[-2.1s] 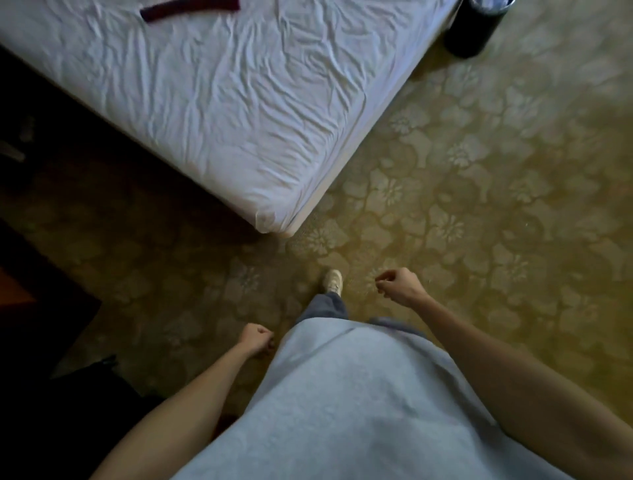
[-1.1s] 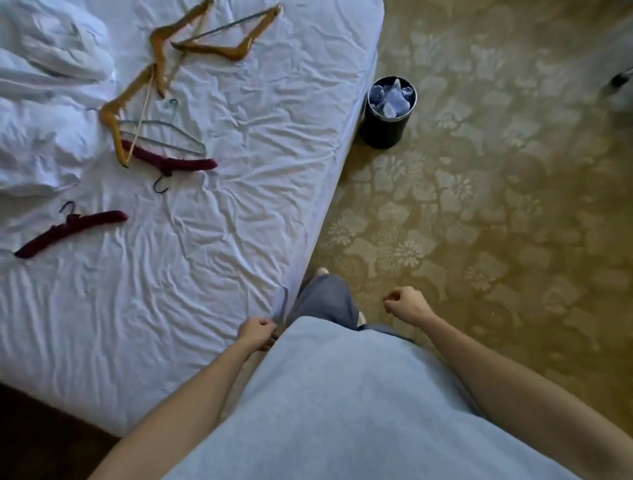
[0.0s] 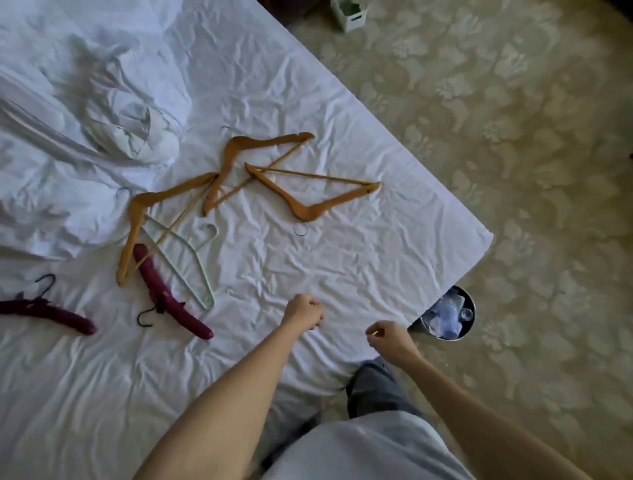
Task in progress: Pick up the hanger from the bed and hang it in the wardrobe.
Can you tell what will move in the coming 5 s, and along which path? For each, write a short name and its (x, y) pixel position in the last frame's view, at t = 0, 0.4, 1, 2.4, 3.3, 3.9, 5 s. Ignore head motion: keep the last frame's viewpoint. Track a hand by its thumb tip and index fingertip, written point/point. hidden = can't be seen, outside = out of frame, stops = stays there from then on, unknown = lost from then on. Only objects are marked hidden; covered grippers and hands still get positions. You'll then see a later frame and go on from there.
wooden hanger: (247, 156) (247, 156) (247, 151) (252, 202) (128, 394) outside hidden
wooden hanger: (310, 201) (310, 201) (311, 204) (328, 188) (182, 372) outside hidden
left hand: (316, 308)/(322, 314) (283, 215)/(288, 218) (275, 136)/(276, 146) (261, 196)/(255, 191) (107, 392)/(103, 388) unknown
right hand: (371, 341)/(366, 340) (338, 228)/(331, 225) (321, 210)/(309, 202) (347, 212)/(337, 209) (111, 370)/(111, 340) unknown

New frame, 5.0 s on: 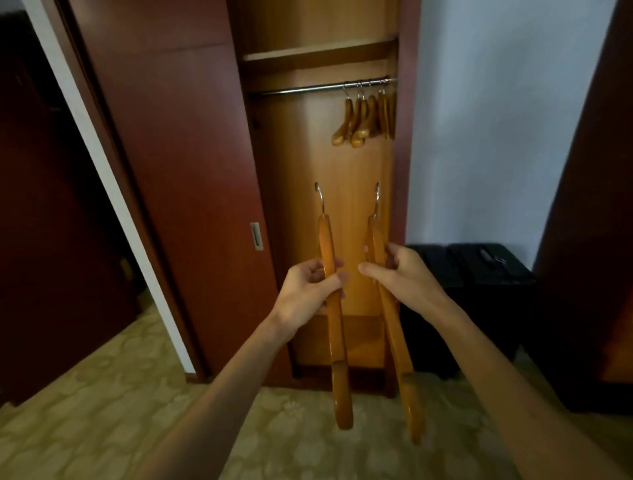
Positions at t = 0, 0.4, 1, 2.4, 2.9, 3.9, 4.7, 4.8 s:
wooden hanger: (332, 297) (287, 228) (288, 160) (331, 122) (334, 124) (328, 126) (325, 144) hidden
wooden hanger: (387, 299) (322, 231) (310, 164) (348, 123) (350, 123) (334, 127) (337, 145) hidden
left hand: (345, 274)/(343, 268) (294, 208)/(293, 206) (291, 148)/(293, 148) (334, 112)/(332, 117) (335, 112)/(336, 118) (328, 118)/(331, 124) (320, 212)/(320, 213) (318, 234)/(318, 236)
right hand: (354, 260)/(357, 247) (298, 205)/(302, 203) (292, 143)/(296, 147) (335, 106)/(334, 110) (334, 104)/(337, 110) (328, 119)/(327, 124) (328, 191)/(329, 191) (328, 215)/(329, 216)

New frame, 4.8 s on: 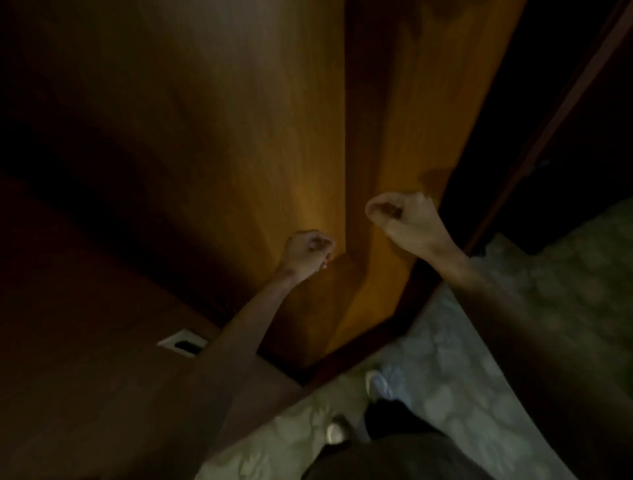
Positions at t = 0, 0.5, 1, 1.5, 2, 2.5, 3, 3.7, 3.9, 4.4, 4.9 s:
left hand: (331, 246)/(333, 250) (363, 409)/(360, 414) outside outside outside outside unknown
right hand: (371, 209)/(366, 205) (435, 434)/(435, 436) outside outside outside outside unknown

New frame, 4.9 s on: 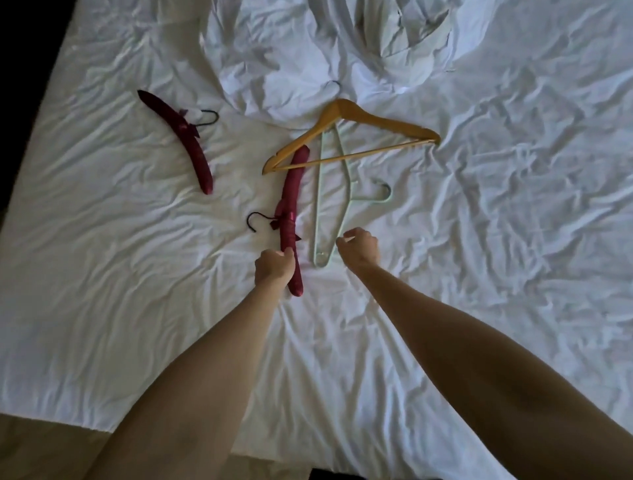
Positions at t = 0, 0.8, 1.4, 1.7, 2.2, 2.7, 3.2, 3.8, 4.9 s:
dark red padded hanger: (288, 218) (263, 281) (307, 267) (312, 272) (308, 325) (264, 283) hidden hidden hidden
pale green plastic hanger: (335, 196) (381, 255) (375, 245) (364, 241) (403, 281) (402, 267) outside hidden hidden
left hand: (287, 249)/(288, 265) (262, 298)/(251, 296) (313, 286)/(290, 274) (331, 288)/(312, 291) (327, 341)/(318, 345) (283, 349)/(286, 345) unknown
right hand: (339, 239)/(344, 237) (403, 274)/(405, 279) (390, 261)/(397, 267) (374, 246)/(381, 252) (414, 303)/(404, 297) (398, 359)/(406, 360) unknown

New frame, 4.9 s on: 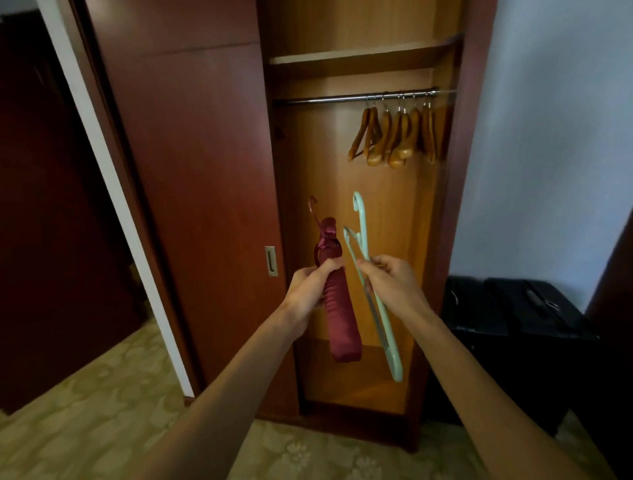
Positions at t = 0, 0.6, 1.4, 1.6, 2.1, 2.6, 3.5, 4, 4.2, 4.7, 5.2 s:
dark red padded hanger: (334, 282) (302, 171) (345, 124) (348, 123) (352, 131) (350, 132) hidden hidden hidden hidden hidden
pale green plastic hanger: (372, 292) (315, 175) (356, 124) (360, 125) (363, 130) (357, 133) hidden hidden hidden hidden hidden
left hand: (348, 260)/(344, 277) (305, 156)/(306, 167) (348, 110)/(347, 118) (351, 111)/(350, 117) (355, 121)/(355, 125) (347, 119)/(350, 133) (329, 292)/(329, 298) (305, 364)/(301, 368) (318, 372)/(314, 375) (390, 436)/(381, 432) outside/(443, 477)
right hand: (359, 257)/(357, 271) (311, 155)/(311, 167) (349, 109)/(352, 108) (355, 111)/(360, 112) (358, 119)/(364, 119) (355, 127)/(357, 134) (338, 284)/(340, 287) (333, 375)/(333, 375) (343, 390)/(343, 396) outside outside

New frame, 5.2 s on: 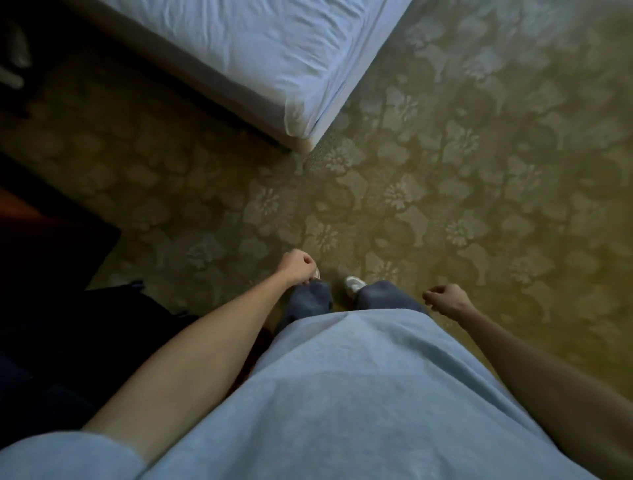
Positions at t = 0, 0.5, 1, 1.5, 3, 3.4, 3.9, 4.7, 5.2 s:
left hand: (312, 265)/(313, 271) (336, 209)/(337, 215) (346, 124)/(349, 131) (399, 14)/(403, 21) outside outside outside outside outside
right hand: (426, 296)/(426, 304) (416, 246)/(412, 252) (458, 49)/(451, 57) (510, 18)/(511, 23) outside outside outside outside outside

